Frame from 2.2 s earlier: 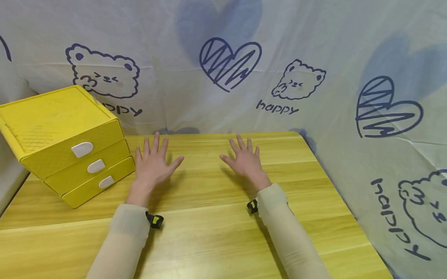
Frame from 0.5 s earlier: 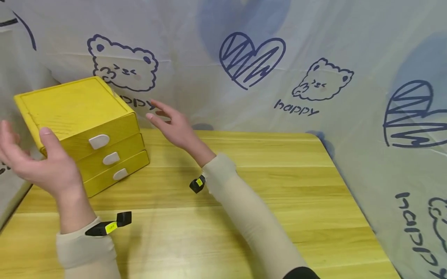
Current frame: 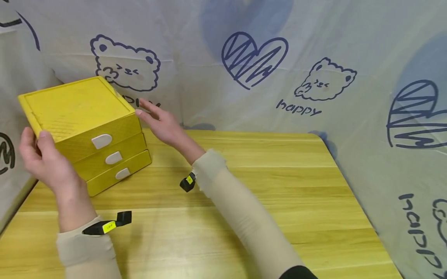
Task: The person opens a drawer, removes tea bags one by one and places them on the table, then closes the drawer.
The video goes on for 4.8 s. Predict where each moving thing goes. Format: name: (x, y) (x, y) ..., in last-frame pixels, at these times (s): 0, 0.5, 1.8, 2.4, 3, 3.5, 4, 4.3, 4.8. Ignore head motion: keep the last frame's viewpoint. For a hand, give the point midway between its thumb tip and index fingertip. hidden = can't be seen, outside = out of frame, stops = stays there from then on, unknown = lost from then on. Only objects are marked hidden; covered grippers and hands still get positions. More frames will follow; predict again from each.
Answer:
yellow three-drawer cabinet: (88, 132) (88, 131) (120, 129) (163, 130) (198, 131) (208, 128) (208, 130) (208, 128) (208, 126)
yellow drawer with white handle: (98, 142) (99, 142) (129, 141) (170, 141) (199, 143) (208, 140) stops
right hand: (142, 107) (137, 109) (166, 113) (204, 117) (234, 125) (243, 127) stops

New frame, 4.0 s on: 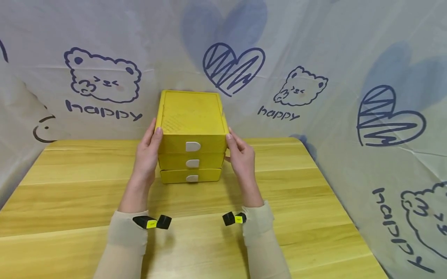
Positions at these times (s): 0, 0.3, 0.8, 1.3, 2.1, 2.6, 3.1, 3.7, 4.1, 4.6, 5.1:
yellow drawer with white handle: (193, 146) (192, 145) (194, 144) (194, 144) (196, 145) (197, 145) (196, 144) (196, 148) (195, 150) (193, 154) (193, 158)
left hand: (160, 124) (160, 124) (161, 124) (190, 145) (196, 146) (196, 146) (196, 145) (197, 149) (198, 154) (199, 162) (199, 169)

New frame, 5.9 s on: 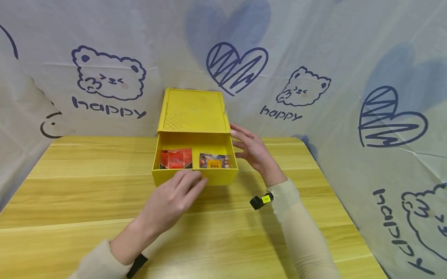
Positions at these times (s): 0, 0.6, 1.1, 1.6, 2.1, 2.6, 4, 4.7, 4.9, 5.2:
left hand: (201, 180) (201, 183) (202, 184) (193, 166) (191, 150) (191, 154) (184, 163) stops

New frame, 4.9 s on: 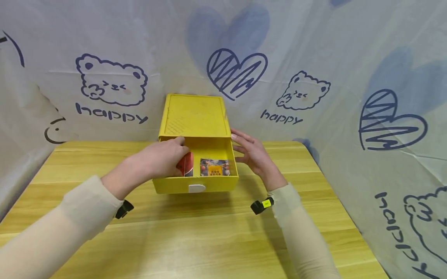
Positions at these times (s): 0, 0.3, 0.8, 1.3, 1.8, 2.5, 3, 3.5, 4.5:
red and black tea bag: (185, 164) (185, 164) (186, 164) (184, 163) (179, 160) (171, 145) (155, 137) (138, 138) (130, 154)
left hand: (185, 166) (186, 165) (189, 164) (192, 161) (190, 153) (177, 135) (159, 125) (141, 125) (137, 142)

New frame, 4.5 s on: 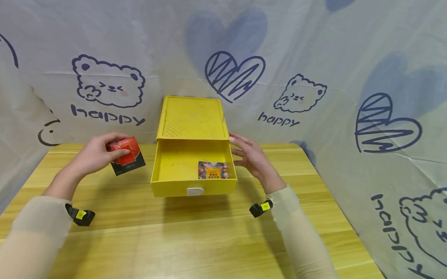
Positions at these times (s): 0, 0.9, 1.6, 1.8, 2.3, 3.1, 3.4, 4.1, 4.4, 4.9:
left hand: (134, 144) (136, 150) (134, 152) (135, 152) (135, 150) (135, 151) (136, 148) (138, 130) (144, 123) (154, 123)

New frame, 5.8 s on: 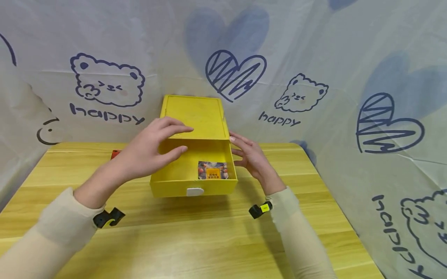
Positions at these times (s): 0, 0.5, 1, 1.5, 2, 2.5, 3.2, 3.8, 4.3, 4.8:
dark patterned tea bag with orange label: (213, 170) (213, 170) (213, 170) (213, 170) (218, 172) (219, 170) (219, 169) (217, 168) (210, 166) (205, 164)
left hand: (190, 142) (209, 155) (216, 163) (216, 169) (216, 170) (215, 170) (216, 167) (215, 166) (213, 162) (209, 156)

